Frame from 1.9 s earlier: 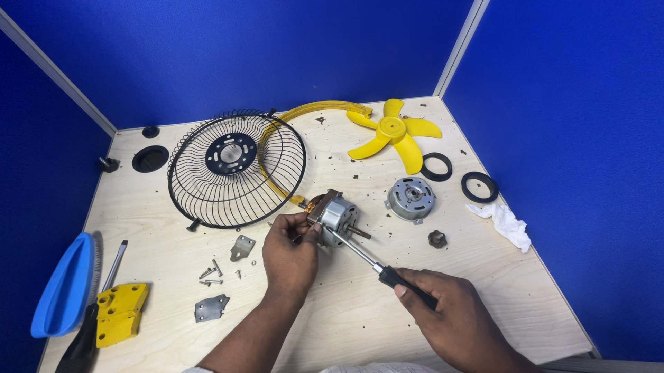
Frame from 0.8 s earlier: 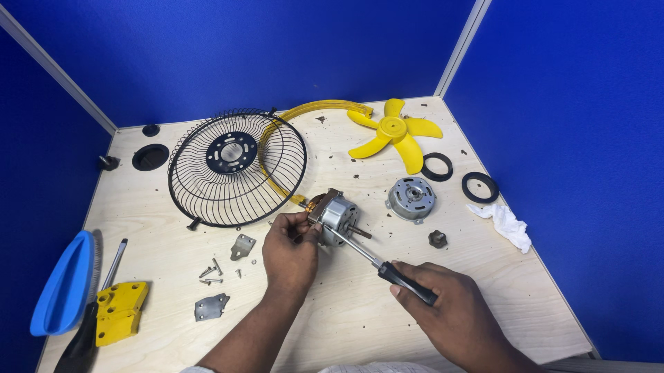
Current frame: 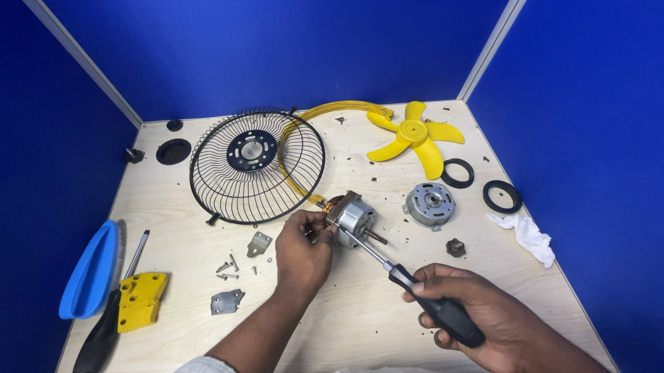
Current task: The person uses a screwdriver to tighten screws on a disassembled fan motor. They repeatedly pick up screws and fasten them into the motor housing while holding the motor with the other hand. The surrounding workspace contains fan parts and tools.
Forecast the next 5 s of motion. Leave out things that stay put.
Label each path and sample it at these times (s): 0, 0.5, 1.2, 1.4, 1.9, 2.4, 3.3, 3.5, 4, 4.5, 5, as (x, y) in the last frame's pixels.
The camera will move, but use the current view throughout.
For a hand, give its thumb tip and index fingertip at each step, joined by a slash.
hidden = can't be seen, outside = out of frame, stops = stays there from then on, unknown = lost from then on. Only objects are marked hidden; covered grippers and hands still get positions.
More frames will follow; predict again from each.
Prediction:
black-handled Phillips screwdriver: (411, 285) (410, 289) (407, 286) (408, 286) (414, 286) (393, 313) (432, 266) (434, 264) (431, 262) stops
right hand: (418, 283)/(418, 285) (426, 272)/(413, 285) (424, 278)/(418, 285) (441, 291)/(429, 284) (469, 329)/(442, 290) (443, 294)/(433, 291) (501, 288)/(489, 277) (505, 285)/(491, 272) (496, 282)/(486, 272) (491, 281)/(480, 272) (491, 288)/(482, 276)

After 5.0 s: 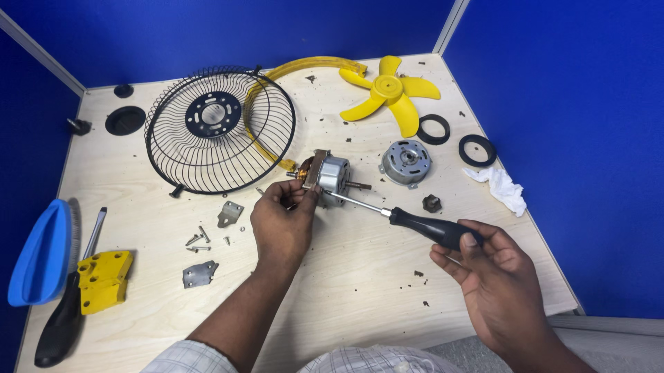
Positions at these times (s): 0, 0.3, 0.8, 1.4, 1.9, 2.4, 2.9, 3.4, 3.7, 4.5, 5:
black-handled Phillips screwdriver: (406, 219) (408, 223) (402, 221) (406, 219) (401, 226) (400, 226) (397, 228) (396, 220) (387, 228) stops
right hand: (467, 237)/(459, 226) (466, 247)/(463, 228) (459, 248)/(460, 228) (464, 239)/(457, 225) (463, 227)/(441, 250) (431, 248)/(439, 248) (417, 242)/(433, 250) (410, 237)/(422, 228) (398, 264)/(419, 228) (421, 231)/(422, 237) (411, 226)/(404, 231)

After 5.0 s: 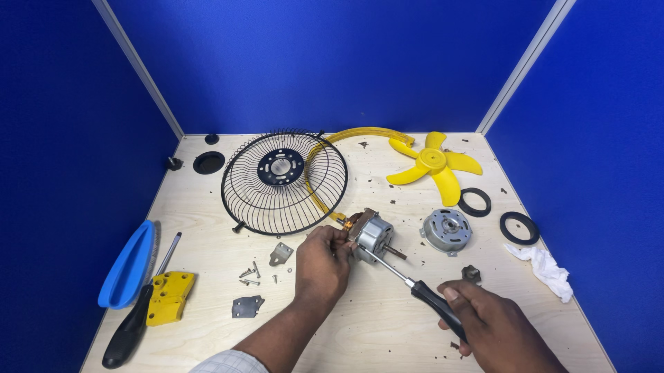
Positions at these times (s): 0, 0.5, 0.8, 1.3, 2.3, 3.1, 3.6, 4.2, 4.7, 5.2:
left hand: (349, 247)/(347, 246) (351, 244)/(345, 244) (350, 243)/(344, 243) (351, 243)/(344, 243) (353, 244)/(346, 244) (355, 245)/(346, 240) (357, 239)/(349, 232) (352, 239)/(346, 235) (352, 240)/(345, 233) (361, 244)/(351, 234)
right hand: (448, 293)/(442, 297) (457, 290)/(453, 297) (435, 317)/(443, 301) (438, 322)/(453, 303) (432, 326)/(451, 289) (456, 308)/(459, 308) (456, 331)/(464, 306) (452, 325)/(464, 316) (455, 339)/(465, 311) (460, 336)/(470, 310)

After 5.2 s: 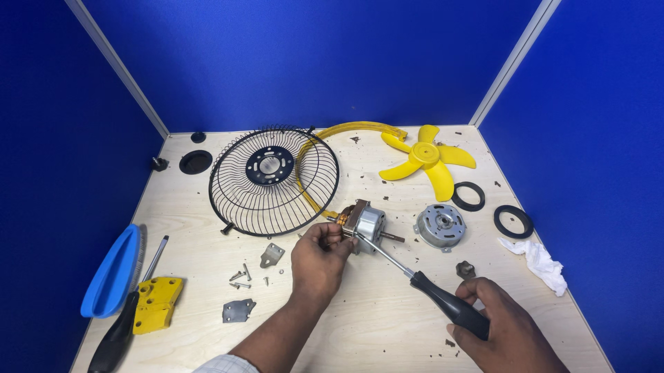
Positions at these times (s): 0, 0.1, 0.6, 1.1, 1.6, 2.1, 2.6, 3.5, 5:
right hand: (454, 331)/(463, 304) (449, 324)/(462, 295) (458, 301)/(454, 307) (444, 331)/(448, 301) (461, 303)/(459, 285) (459, 306)/(462, 308) (465, 304)/(466, 289) (449, 317)/(455, 297) (454, 308)/(457, 292)

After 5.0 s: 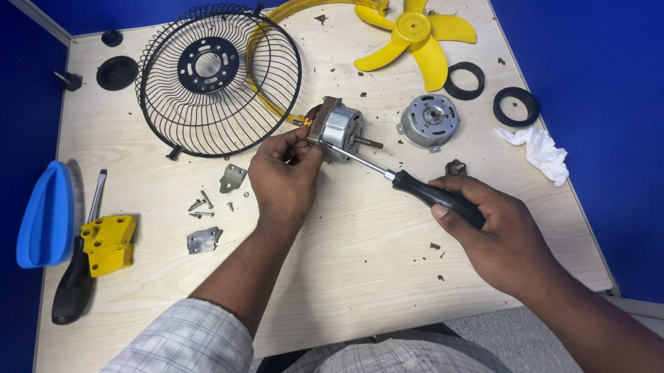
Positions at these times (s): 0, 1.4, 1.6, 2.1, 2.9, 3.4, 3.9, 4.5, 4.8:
black-handled Phillips screwdriver: (406, 182) (405, 180) (405, 174) (405, 170) (399, 179) (409, 164) (400, 178) (411, 165) (409, 162)
right hand: (431, 209)/(435, 192) (422, 193)/(432, 190) (424, 196)/(439, 186) (431, 175)/(436, 184) (418, 212)/(428, 181) (424, 186)/(433, 161) (424, 213)/(425, 176) (444, 190)/(457, 172) (430, 187)/(447, 159)

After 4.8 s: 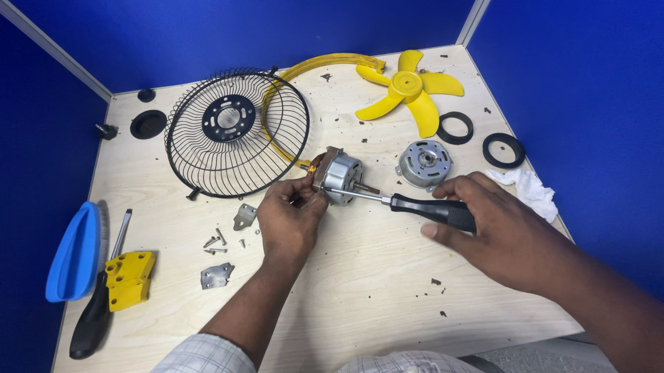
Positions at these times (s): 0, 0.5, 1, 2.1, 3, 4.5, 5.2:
black-handled Phillips screwdriver: (404, 203) (400, 209) (399, 209) (396, 209) (398, 208) (393, 215) (386, 217)
right hand: (423, 227)/(440, 200) (428, 213)/(446, 208) (435, 206)/(441, 207) (432, 243)/(436, 205) (433, 230)/(440, 226) (413, 234)/(411, 215) (412, 247)/(410, 223)

